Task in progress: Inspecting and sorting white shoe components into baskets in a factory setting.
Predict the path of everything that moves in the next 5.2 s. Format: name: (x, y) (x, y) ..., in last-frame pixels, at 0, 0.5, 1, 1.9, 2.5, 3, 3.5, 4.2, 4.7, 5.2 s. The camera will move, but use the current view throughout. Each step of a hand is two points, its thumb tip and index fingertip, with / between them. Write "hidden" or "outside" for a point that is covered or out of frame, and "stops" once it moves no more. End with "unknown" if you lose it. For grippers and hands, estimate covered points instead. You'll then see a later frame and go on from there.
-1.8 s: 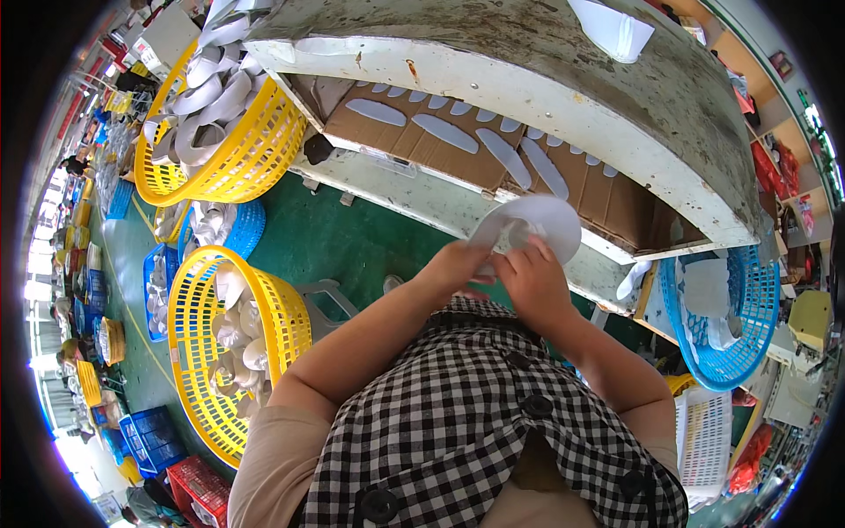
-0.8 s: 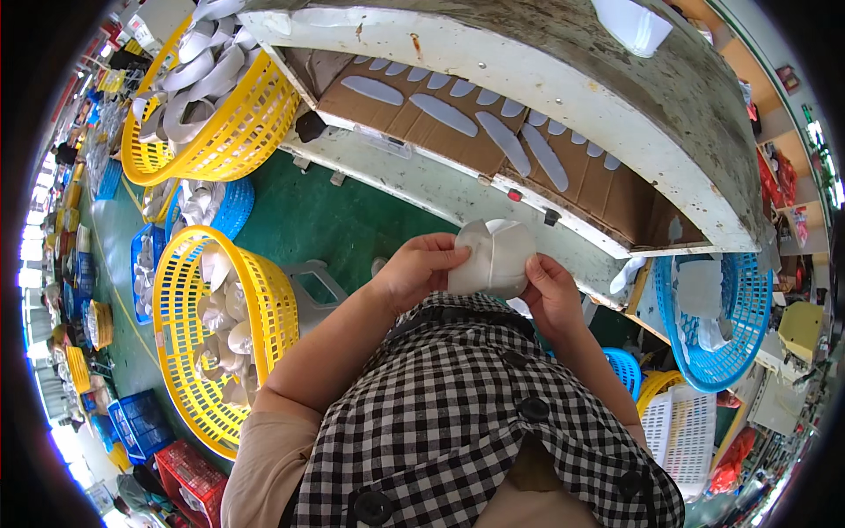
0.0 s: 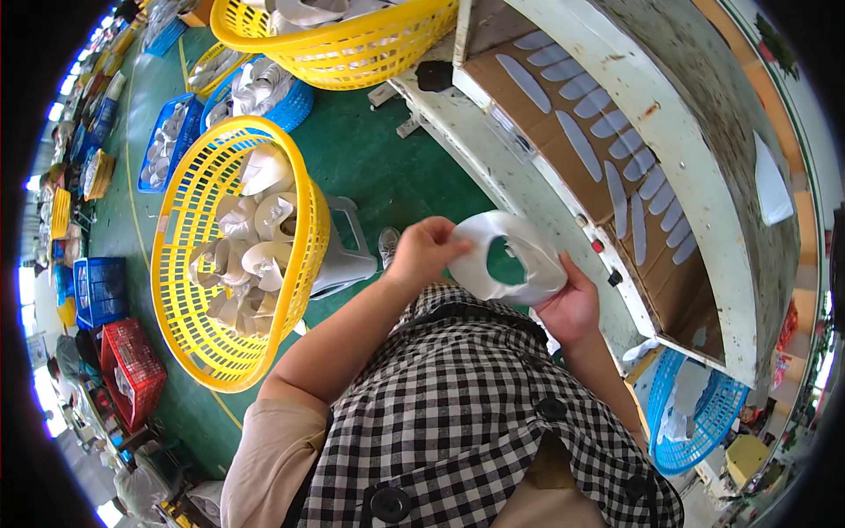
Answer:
white shoe upper: (510, 256) (473, 221) (479, 222) (209, 205) (228, 207) (223, 202) (218, 196) stops
white shoe upper: hidden hidden hidden hidden (385, 24) (385, 24) (462, 11) (452, 67) (497, 181) (494, 195)
left hand: (472, 248)/(463, 238) (468, 243)/(469, 232) (467, 236)/(465, 223) (238, 212)/(238, 208) (207, 190)/(206, 177) (358, 19)/(357, 23) (454, 33)/(448, 38) (403, 109)/(406, 86) (473, 199)/(464, 155) (477, 193)/(454, 177)
right hand: (565, 252)/(538, 241) (503, 233)/(488, 220) (501, 228)/(492, 226) (439, 223)/(429, 228) (455, 210)/(448, 215) (451, 202)/(441, 204) (492, 213)/(483, 214) (542, 92)/(501, 85) (534, 173)/(534, 154) (520, 233)/(526, 218)

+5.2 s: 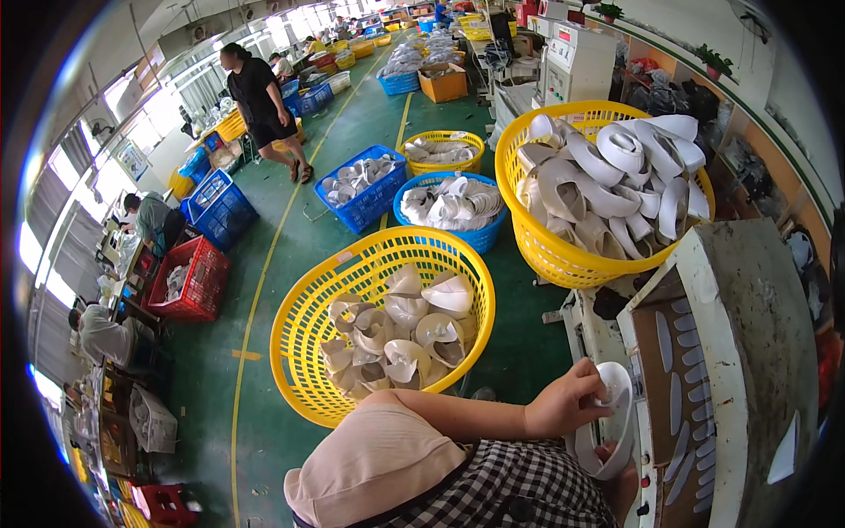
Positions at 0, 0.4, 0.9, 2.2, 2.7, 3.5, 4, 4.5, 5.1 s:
white shoe upper: (607, 420) (610, 440) (619, 435) (606, 480) (591, 506) (591, 513) (607, 518) (581, 517) (630, 487)
flat white oval strip: (680, 478) (680, 478) (680, 478) (680, 478) (680, 478) (682, 489) (660, 499) (651, 517) (647, 515)
left hand: (605, 417)/(600, 402) (596, 420)/(592, 419) (613, 440)/(606, 431) (595, 505)/(594, 497) (595, 498)/(592, 499) (605, 509)/(617, 502) (636, 511)/(631, 513) (576, 527)/(585, 504) (624, 502)/(631, 497)
right hand: (605, 451)/(612, 442) (635, 466)/(631, 435) (633, 445)/(629, 429) (616, 504)/(632, 479) (659, 510)/(665, 505) (667, 516)/(670, 516) (649, 521)/(653, 519) (648, 517)/(653, 510) (627, 519)/(650, 505)

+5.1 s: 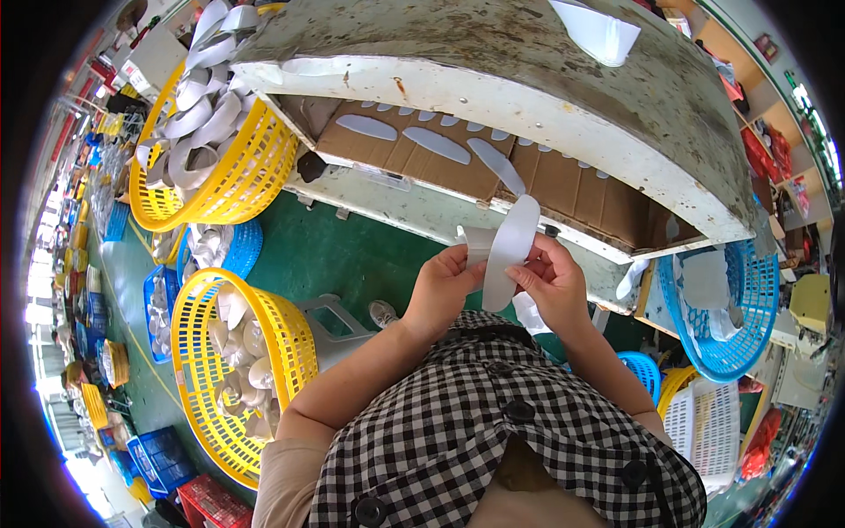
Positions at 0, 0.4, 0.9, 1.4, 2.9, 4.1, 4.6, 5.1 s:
white shoe upper: (477, 247) (472, 248) (461, 256) (481, 270) (447, 282) (463, 268) (458, 261) (456, 276)
flat white oval strip: (510, 252) (504, 253) (494, 257) (494, 258) (461, 286) (460, 272) (458, 267) (446, 277)
left hand: (487, 265)/(493, 251) (487, 269)/(498, 254) (473, 269)/(487, 262) (498, 288)/(499, 260) (454, 288)/(469, 292) (453, 266)/(473, 270) (455, 266)/(468, 259) (462, 303)/(470, 277)
right hand: (512, 272)/(520, 234) (506, 267)/(515, 233) (498, 272)/(511, 235) (501, 271)/(511, 233) (463, 264)/(463, 253) (482, 247)/(484, 261) (492, 233)/(484, 235) (471, 264)/(482, 249)

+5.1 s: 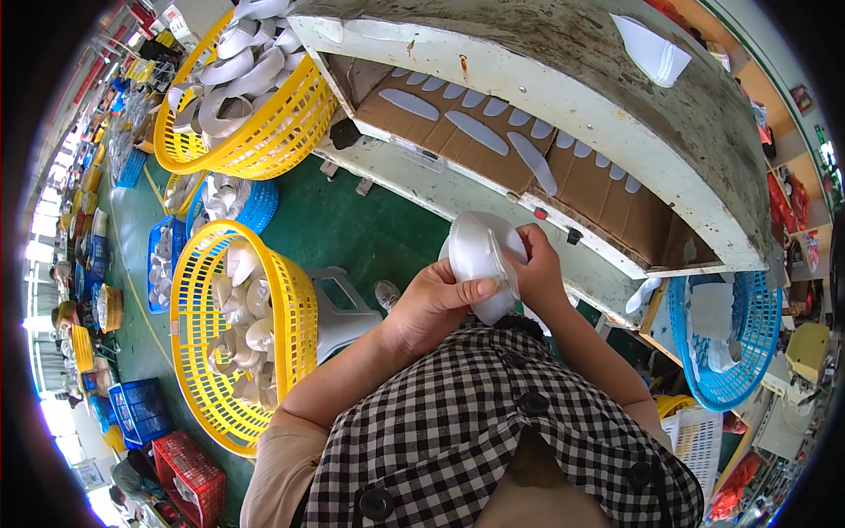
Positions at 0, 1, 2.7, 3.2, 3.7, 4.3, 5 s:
white shoe upper: (483, 260) (507, 229) (339, 265) (211, 301) (216, 298) (223, 294) (223, 294)
white shoe upper: (226, 112) (226, 112) (226, 112) (226, 112) (226, 112) (204, 102) (279, 177)
left hand: (492, 284)/(500, 261) (454, 248)/(462, 261) (338, 281)/(347, 268) (228, 301)/(226, 300) (222, 133)/(224, 124) (204, 81)/(197, 94) (260, 149)/(253, 144)
right hand: (497, 253)/(508, 240) (498, 261)/(490, 252) (399, 263)/(391, 254) (351, 256)/(348, 255) (367, 241)/(365, 244) (392, 241)/(388, 243) (324, 124)/(317, 128)

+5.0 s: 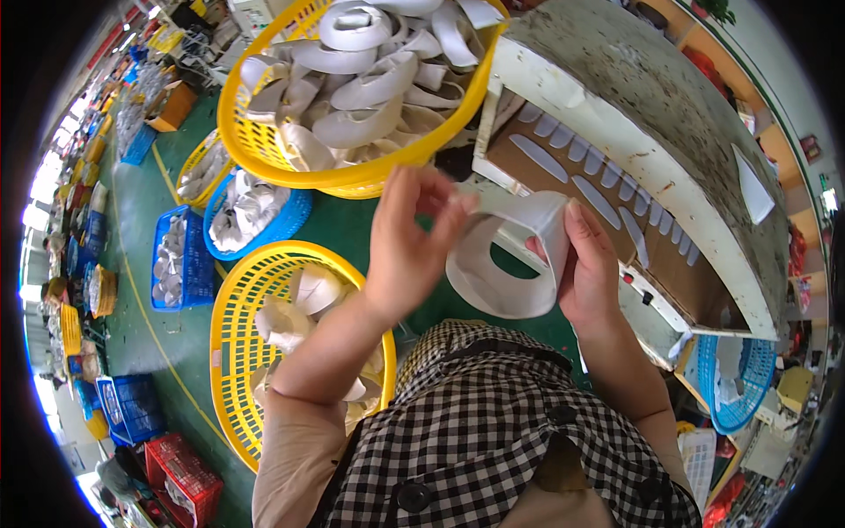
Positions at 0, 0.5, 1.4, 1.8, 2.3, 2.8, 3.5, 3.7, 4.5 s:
white shoe upper: (512, 253) (585, 304) (620, 323) (610, 315) (604, 341) (602, 328) (599, 314) (601, 312) (609, 312)
flat white oval strip: (634, 236) (634, 236) (634, 236) (634, 236) (634, 236) (636, 234) (631, 264) (631, 264) (637, 271)
left hand: (482, 208)/(456, 192) (539, 287)/(529, 288) (608, 328)/(599, 323) (611, 320)/(610, 318) (609, 347)/(604, 327) (620, 311)/(614, 313) (618, 285)/(615, 289) stops
right hand: (570, 210)/(544, 203) (645, 297)/(630, 285) (632, 326)/(629, 309) (614, 330)/(618, 308) (638, 267)/(637, 260) (647, 268)/(645, 259) (627, 303)/(634, 290) (631, 303)/(635, 299) (635, 307)/(639, 303)

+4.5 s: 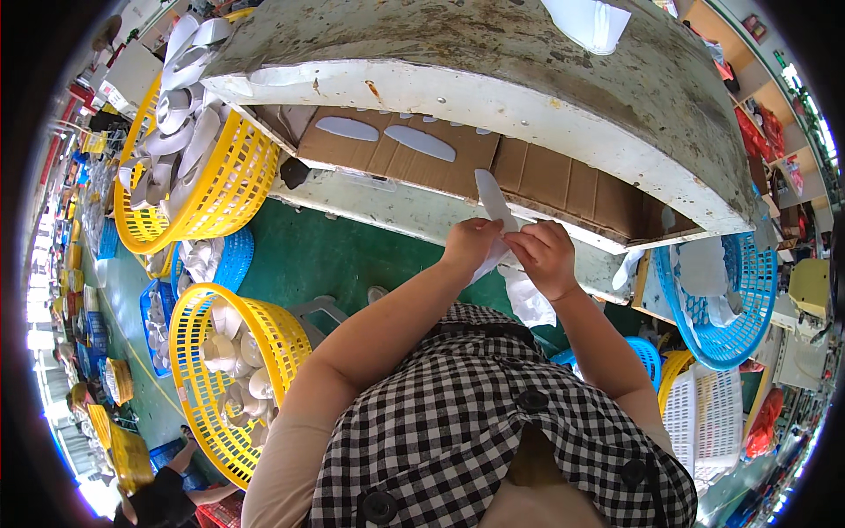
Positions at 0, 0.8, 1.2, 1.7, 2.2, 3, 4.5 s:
white shoe upper: (488, 259) (481, 260) (487, 294) (452, 293) (451, 239) (436, 248) (443, 286)
flat white oval strip: (494, 201) (504, 256) (508, 285) (505, 250) (525, 230) (487, 254) (464, 259)
left hand: (499, 222)/(498, 231) (490, 225)/(494, 236) (498, 286)/(489, 288) (456, 301)/(454, 280) (457, 253)/(454, 240) (463, 263)/(472, 255) (458, 254)/(469, 249)
right hand: (512, 244)/(512, 238) (541, 288)/(543, 289) (521, 262)/(500, 285) (524, 236)/(510, 232) (521, 251)/(526, 218) (483, 263)/(491, 235) (477, 252)/(480, 228)

